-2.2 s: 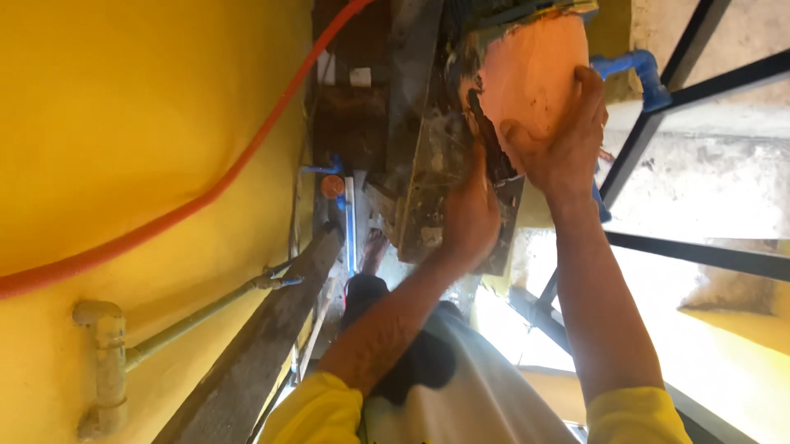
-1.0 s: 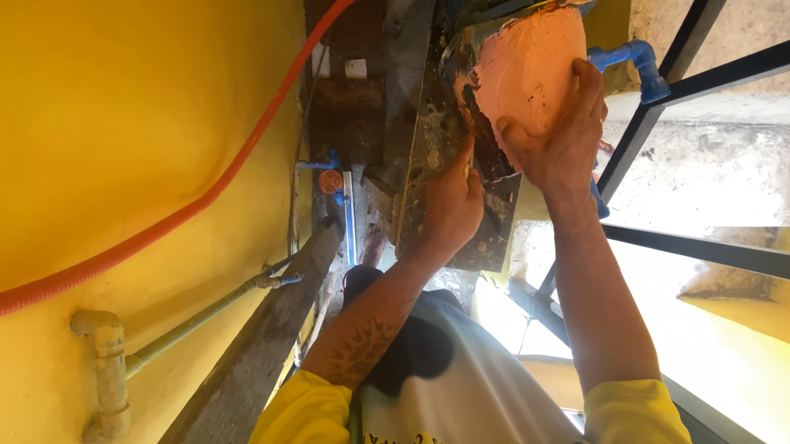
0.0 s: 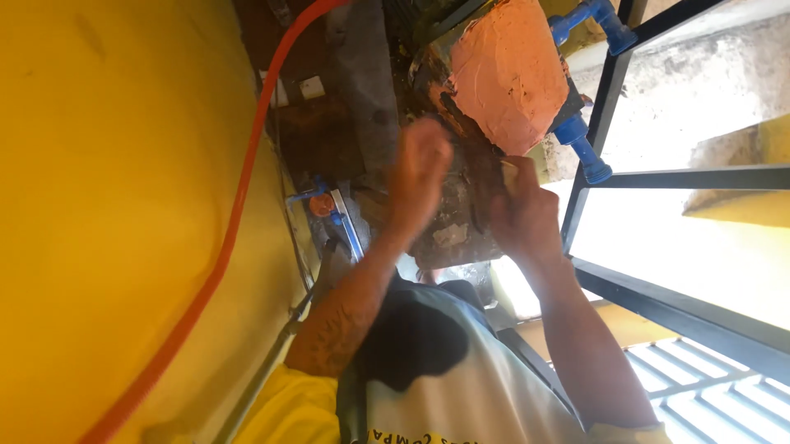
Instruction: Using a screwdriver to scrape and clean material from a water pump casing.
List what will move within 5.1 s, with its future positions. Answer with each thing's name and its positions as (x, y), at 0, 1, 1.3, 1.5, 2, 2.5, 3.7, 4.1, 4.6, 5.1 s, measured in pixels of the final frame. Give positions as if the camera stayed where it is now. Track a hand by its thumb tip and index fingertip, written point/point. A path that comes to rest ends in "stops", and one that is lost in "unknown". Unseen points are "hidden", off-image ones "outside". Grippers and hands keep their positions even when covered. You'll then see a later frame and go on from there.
wide scraper with wooden handle: (489, 170) (480, 157) (488, 139) (489, 129) (475, 114) (465, 113) (467, 122) (457, 118) (472, 136) (461, 139)
left hand: (446, 146)/(434, 120) (452, 86)/(454, 14) (452, 82)/outside (429, 82)/(402, 52) (438, 82)/(410, 33) (443, 79)/(421, 27) (443, 68)/(423, 15) (444, 67)/(424, 14) (449, 71)/(429, 14) (466, 82)/(433, 22)
right hand: (499, 191)/(506, 152) (480, 177)/(500, 143) (501, 157)/(513, 122) (506, 145)/(517, 108) (492, 117)/(496, 82) (485, 118)/(490, 90) (481, 141)/(496, 111) (472, 146)/(468, 120) (478, 157)/(488, 123) (460, 147)/(467, 115)

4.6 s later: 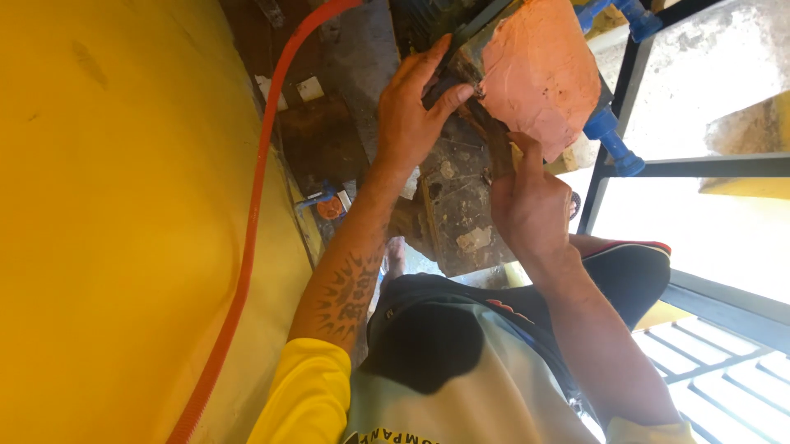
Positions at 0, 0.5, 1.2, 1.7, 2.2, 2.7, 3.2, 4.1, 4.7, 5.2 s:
left hand: (473, 89)/(446, 33) (491, 98)/(451, 41) (488, 95)/(450, 45) (490, 97)/(452, 47) (490, 98)/(452, 48) (491, 101)/(454, 49) (492, 97)/(456, 47) (490, 94)/(453, 49) (487, 98)/(450, 58) (484, 102)/(449, 56)
right hand: (508, 171)/(517, 137) (489, 163)/(494, 132) (494, 173)/(498, 138) (492, 155)/(499, 130) (495, 153)/(500, 130) (495, 156)/(496, 125) (494, 158)/(496, 126) (494, 156)/(506, 126) (483, 160)/(505, 132) (482, 152)/(504, 124)

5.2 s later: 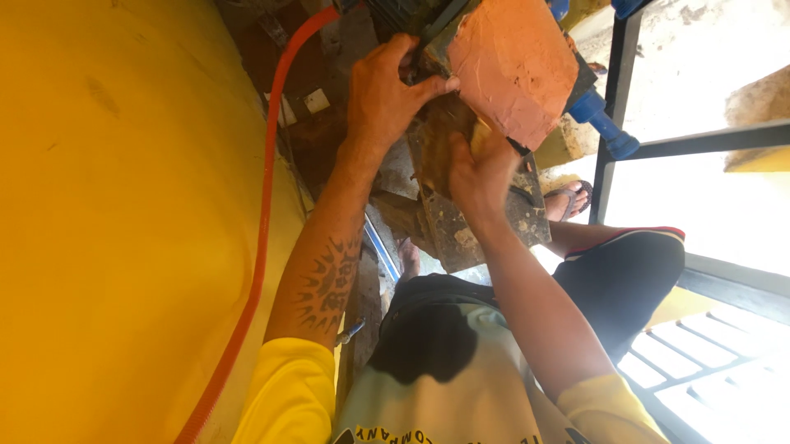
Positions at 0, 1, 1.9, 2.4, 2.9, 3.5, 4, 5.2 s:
wide scraper with wooden handle: (467, 131) (466, 135) (446, 126) (461, 134) (467, 134) (472, 141) (465, 210) (483, 239)
left hand: (456, 84)/(417, 42) (450, 86)/(420, 48) (453, 86)/(422, 53) (448, 86)/(418, 49) (451, 88)/(419, 52) (452, 84)/(419, 51) (424, 127)/(394, 85) (471, 144)/(494, 112)
right hand: (461, 135)/(480, 105) (461, 131)/(465, 107) (449, 131)/(445, 112) (468, 143)/(466, 107) (467, 133)/(466, 105) (473, 144)/(467, 120) (477, 212)/(466, 186) (496, 195)/(501, 175)

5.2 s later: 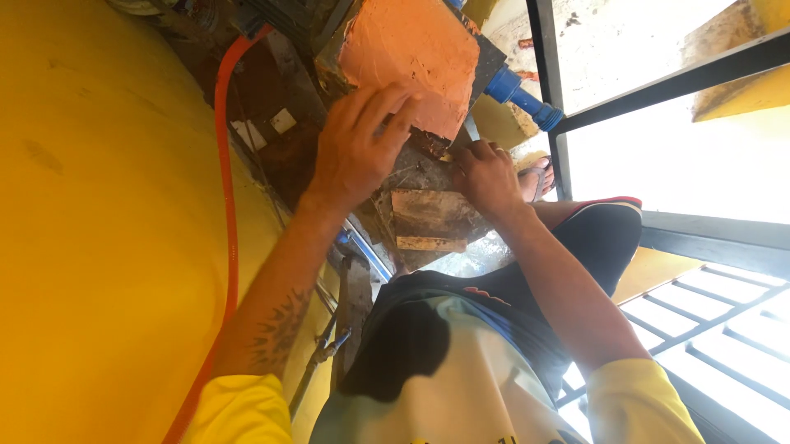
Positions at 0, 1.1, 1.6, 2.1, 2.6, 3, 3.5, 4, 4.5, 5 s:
black-handled pliers: (454, 158) (469, 163) (463, 164) (459, 157) (457, 154) (461, 157) (457, 159) (462, 153) (455, 157) (442, 161)
left hand: (399, 127)/(409, 91) (437, 103)/(457, 68) (438, 107)/(452, 69) (436, 102)/(450, 72) (439, 107)/(451, 76) (442, 113)/(454, 78) (434, 118)/(451, 84) (433, 115)/(452, 82) (434, 116)/(449, 83) (428, 116)/(441, 95)
right hand: (456, 174)/(457, 153) (458, 175)/(454, 171) (450, 171)/(442, 174) (452, 164)/(460, 176) (448, 163)/(454, 165) (452, 164)/(457, 185) (454, 169)/(452, 184) (457, 167)/(465, 167) (451, 165)/(451, 182) (448, 169)/(436, 183)

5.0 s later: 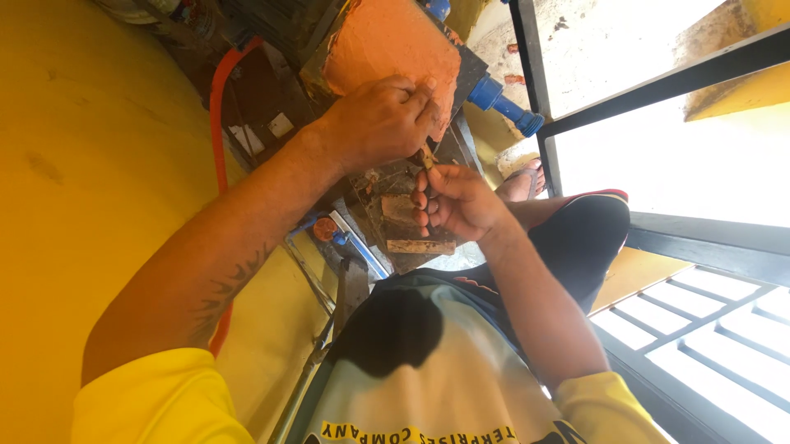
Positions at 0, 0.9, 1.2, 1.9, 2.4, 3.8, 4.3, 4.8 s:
black-handled pliers: (428, 165) (401, 199) (393, 209) (452, 214) (435, 155) (425, 146) (425, 156) (419, 145)
left hand: (413, 121)/(424, 100) (402, 152)/(392, 156) (387, 167)/(379, 168) (379, 179)/(364, 155) (386, 142)/(414, 65) (401, 129)/(410, 73) (389, 141)/(412, 72) (399, 137)/(411, 73)
right hand: (433, 173)/(422, 187) (414, 190)/(401, 202) (403, 205)/(391, 221) (445, 223)/(433, 214) (431, 166)/(445, 173) (427, 165)/(436, 161) (419, 167)/(425, 188) (430, 164)/(432, 153)

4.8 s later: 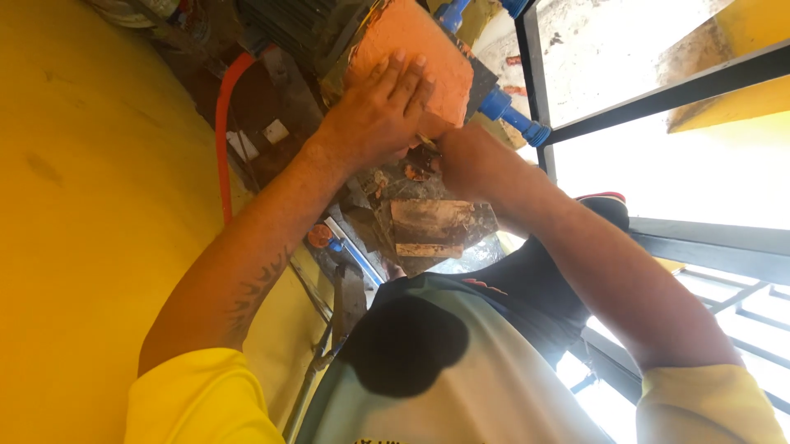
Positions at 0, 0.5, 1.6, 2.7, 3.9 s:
black-handled pliers: (432, 147) (429, 160) (428, 211) (429, 200) (416, 142)
left hand: (411, 139)/(427, 75) (402, 128)/(424, 76) (404, 105)/(420, 72) (386, 129)/(419, 66) (388, 132)/(415, 72)
right hand: (443, 165)/(444, 155) (423, 174)/(426, 190) (424, 205)/(419, 208) (430, 208)/(435, 207) (415, 154)/(428, 166)

